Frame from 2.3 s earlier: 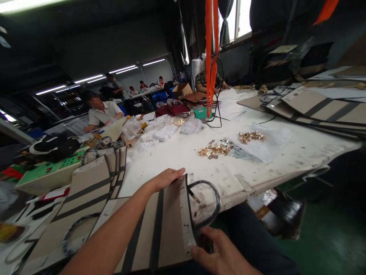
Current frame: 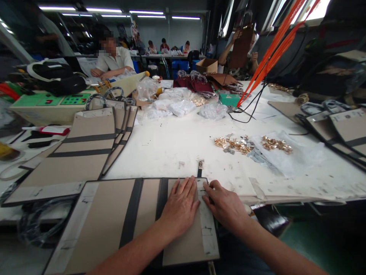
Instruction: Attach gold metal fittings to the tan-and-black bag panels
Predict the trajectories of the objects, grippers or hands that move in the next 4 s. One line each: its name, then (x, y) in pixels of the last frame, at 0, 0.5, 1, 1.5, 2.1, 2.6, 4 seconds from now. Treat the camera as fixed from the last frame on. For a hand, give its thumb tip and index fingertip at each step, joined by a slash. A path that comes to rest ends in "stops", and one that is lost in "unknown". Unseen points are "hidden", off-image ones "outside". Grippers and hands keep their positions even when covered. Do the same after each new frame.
square metal backing plate: hidden hidden hidden (235, 152) (202, 212) stops
right hand: (206, 196)/(203, 184) (204, 195)/(202, 187) (217, 172)/(214, 169) (234, 153)/(234, 152) (206, 210)/(206, 213) (204, 207)/(205, 211) (253, 173)/(253, 175)

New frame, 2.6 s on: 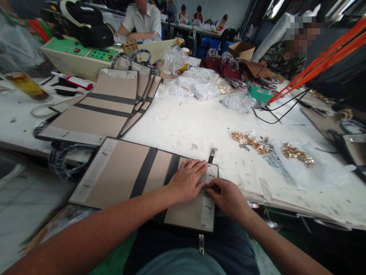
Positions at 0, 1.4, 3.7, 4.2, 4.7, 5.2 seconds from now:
wooden-handled hand tool: hidden hidden hidden (288, 182) (253, 185) hidden
narrow metal backing plate: hidden hidden hidden (269, 156) (225, 164) (209, 168)
right hand: (210, 189)/(209, 192) (264, 173)/(263, 175) unknown

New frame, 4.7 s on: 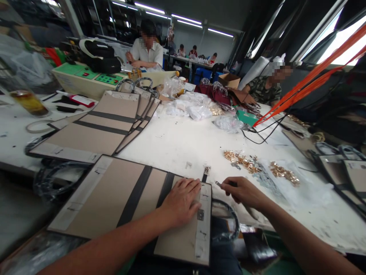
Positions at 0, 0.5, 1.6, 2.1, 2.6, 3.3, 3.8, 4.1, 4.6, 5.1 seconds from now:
wooden-handled hand tool: (246, 206) hidden hidden hidden hidden hidden hidden (231, 187) (215, 185) (209, 187)
narrow metal backing plate: (218, 184) (203, 188) hidden hidden hidden (205, 189) stops
right hand: (221, 184)/(226, 192) (206, 190)/(212, 195) unknown

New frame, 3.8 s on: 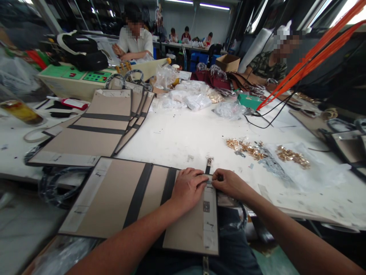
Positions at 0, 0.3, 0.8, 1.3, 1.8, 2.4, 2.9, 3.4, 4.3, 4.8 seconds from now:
wooden-handled hand tool: hidden (234, 178) (217, 177) (210, 181) (206, 176) (210, 184) (223, 201) (227, 203) (237, 211) (238, 212)
left hand: (205, 183)/(209, 180) (206, 183)/(209, 181) (204, 183)/(208, 180) (198, 185)/(206, 179) (199, 184)/(205, 181) (209, 236)/(207, 202) (210, 258)/(213, 213) (211, 258)/(213, 211) (208, 255)/(212, 212) (210, 251)/(212, 209)
right hand: (215, 183)/(215, 183) (224, 159)/(232, 173) (230, 156)/(232, 172) (215, 156)/(221, 176) (203, 158)/(211, 177) (209, 164)/(214, 183) (231, 178)/(234, 195) (250, 181)/(249, 198) (251, 184)/(253, 202) (218, 209)/(217, 213)

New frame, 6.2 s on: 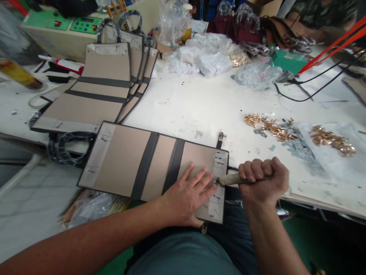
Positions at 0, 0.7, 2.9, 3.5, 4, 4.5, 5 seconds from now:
tan-and-black bag panel with handles: (159, 170) (159, 170) (175, 273) hidden hidden hidden (323, 249)
wooden-handled hand tool: (234, 180) (215, 185) hidden hidden hidden hidden hidden
square metal backing plate: (216, 182) (216, 182) hidden hidden hidden hidden (216, 166)
narrow metal backing plate: (219, 160) hidden hidden hidden hidden hidden (185, 208)
right hand: (272, 159)/(269, 177) (226, 155)/(230, 184) unknown

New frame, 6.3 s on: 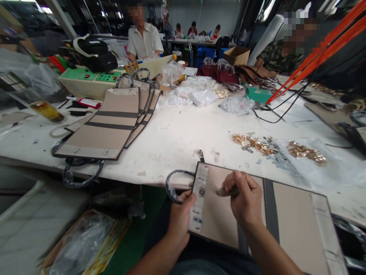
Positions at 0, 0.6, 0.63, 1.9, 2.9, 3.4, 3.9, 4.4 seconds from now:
tan-and-black bag panel with handles: (256, 214) (250, 208) (250, 208) (259, 219) (252, 210) (254, 207) (254, 214) (252, 212)
wooden-handled hand tool: (224, 192) (201, 188) (200, 188) hidden (240, 195) (240, 193) hidden hidden
left hand: (198, 193)/(197, 192) (196, 192)/(196, 195) (196, 192)/(196, 195) (196, 199)/(194, 198) (200, 182)/(203, 167) (199, 182)/(203, 167) (199, 183)/(202, 166) (201, 188)/(202, 167)
right hand: (234, 173)/(233, 188) (215, 171)/(215, 188) (211, 170)/(212, 188) (210, 175)/(209, 174) (210, 177)/(206, 176) (209, 179)/(205, 173) (259, 160)/(258, 156) (251, 159)/(253, 164)

